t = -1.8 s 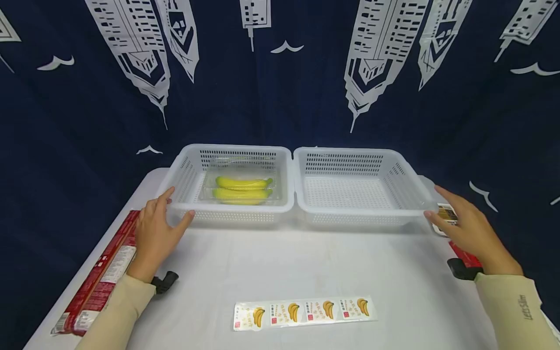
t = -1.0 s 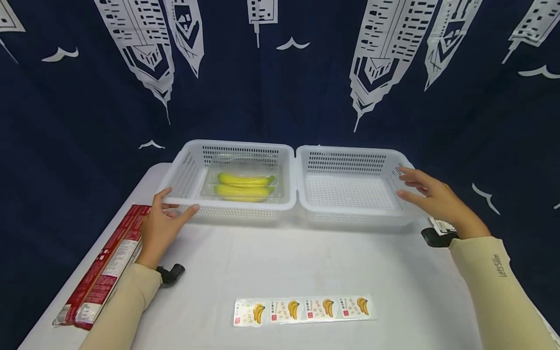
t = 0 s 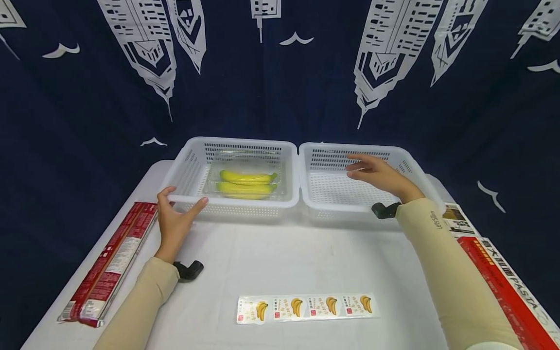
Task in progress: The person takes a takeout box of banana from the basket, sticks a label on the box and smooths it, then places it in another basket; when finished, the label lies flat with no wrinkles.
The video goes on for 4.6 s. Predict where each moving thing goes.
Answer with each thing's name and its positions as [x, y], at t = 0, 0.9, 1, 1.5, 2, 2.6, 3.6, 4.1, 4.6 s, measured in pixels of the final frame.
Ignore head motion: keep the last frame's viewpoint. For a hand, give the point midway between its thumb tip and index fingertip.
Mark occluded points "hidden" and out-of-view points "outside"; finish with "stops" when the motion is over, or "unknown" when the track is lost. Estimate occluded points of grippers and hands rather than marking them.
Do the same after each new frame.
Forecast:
clear plastic takeout box of bananas: [246, 176] [246, 176] [246, 176] [246, 176] [241, 175] [235, 177] [233, 176] [233, 174] [237, 169]
right hand: [353, 165] [301, 155] [296, 155] [279, 154] [271, 159] [267, 165] [261, 164] [260, 163] [264, 160]

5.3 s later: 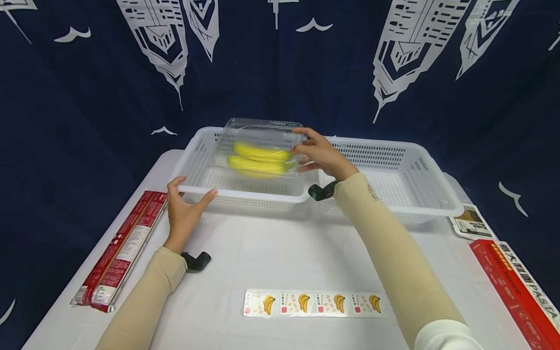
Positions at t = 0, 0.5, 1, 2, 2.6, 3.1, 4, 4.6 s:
clear plastic takeout box of bananas: [260, 149] [273, 151] [282, 173] [310, 233] [317, 249] [317, 245] stops
right hand: [299, 140] [320, 143] [333, 167] [365, 228] [364, 242] [362, 238] [365, 233] [382, 236]

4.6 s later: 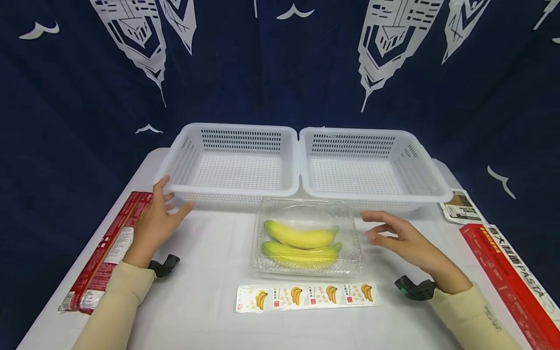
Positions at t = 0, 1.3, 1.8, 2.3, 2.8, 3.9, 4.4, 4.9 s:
white banana sticker label: [253, 299] [253, 299] [253, 299] [252, 300] [251, 300] [259, 304] [263, 310] [254, 312]
left hand: [186, 189] [251, 291] [253, 296] [248, 297] [250, 296] [252, 302] [245, 300] [244, 292]
right hand: [371, 227] [299, 302] [272, 314] [266, 308] [264, 307] [268, 309] [270, 314] [271, 309]

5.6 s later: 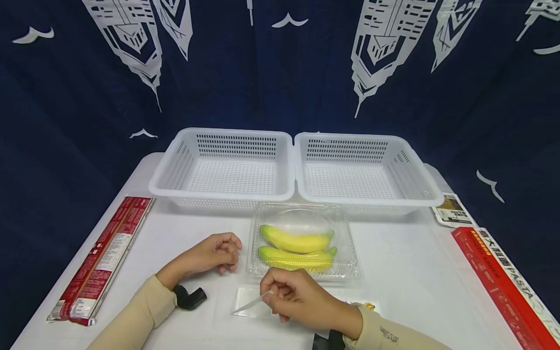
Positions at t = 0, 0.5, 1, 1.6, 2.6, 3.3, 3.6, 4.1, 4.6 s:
white banana sticker label: [252, 303] [255, 293] [266, 260] [293, 227] [304, 231] stops
left hand: [245, 257] [247, 246] [251, 227] [266, 225] [270, 228] [269, 227] unknown
right hand: [269, 300] [277, 291] [290, 262] [304, 226] [312, 230] [316, 220] [317, 221] [313, 225] [310, 232]

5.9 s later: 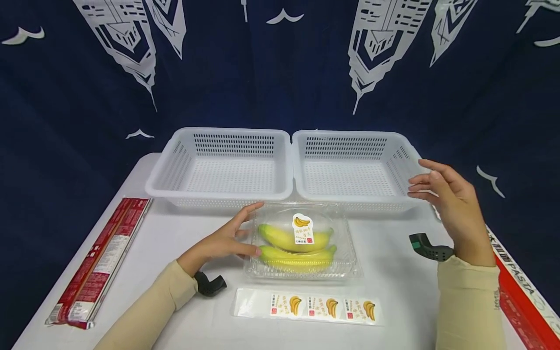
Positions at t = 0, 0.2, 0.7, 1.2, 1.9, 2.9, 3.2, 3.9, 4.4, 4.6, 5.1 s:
clear plastic takeout box of bananas: [300, 242] [300, 242] [300, 242] [301, 242] [305, 249] [341, 171] [351, 154] [356, 151] [355, 160] [353, 165] [353, 171]
white banana sticker label: [303, 229] [303, 229] [303, 229] [303, 230] [306, 234] [338, 157] [349, 140] [355, 139] [357, 149] [356, 153] [356, 162]
left hand: [268, 226] [268, 226] [269, 226] [270, 232] [267, 235] [292, 159] [307, 142] [322, 139] [329, 145] [330, 148] [334, 153]
right hand: [426, 168] [457, 170] [457, 190] [445, 193] stops

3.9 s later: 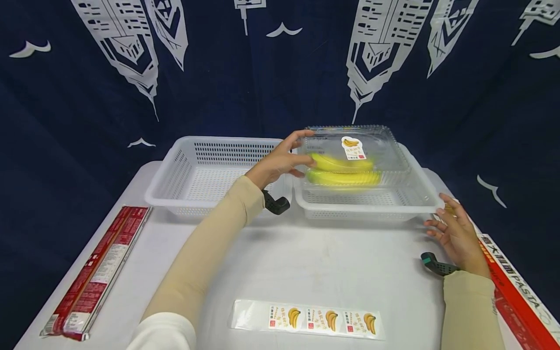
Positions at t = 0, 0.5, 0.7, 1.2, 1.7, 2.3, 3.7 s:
clear plastic takeout box of bananas: [354, 159] [354, 169] [352, 174] [352, 180] [352, 180] [356, 181] [357, 181]
white banana sticker label: [353, 148] [355, 157] [355, 161] [355, 170] stops
left hand: [321, 148] [328, 154] [329, 157] [333, 162] [331, 159] [337, 164] [339, 181]

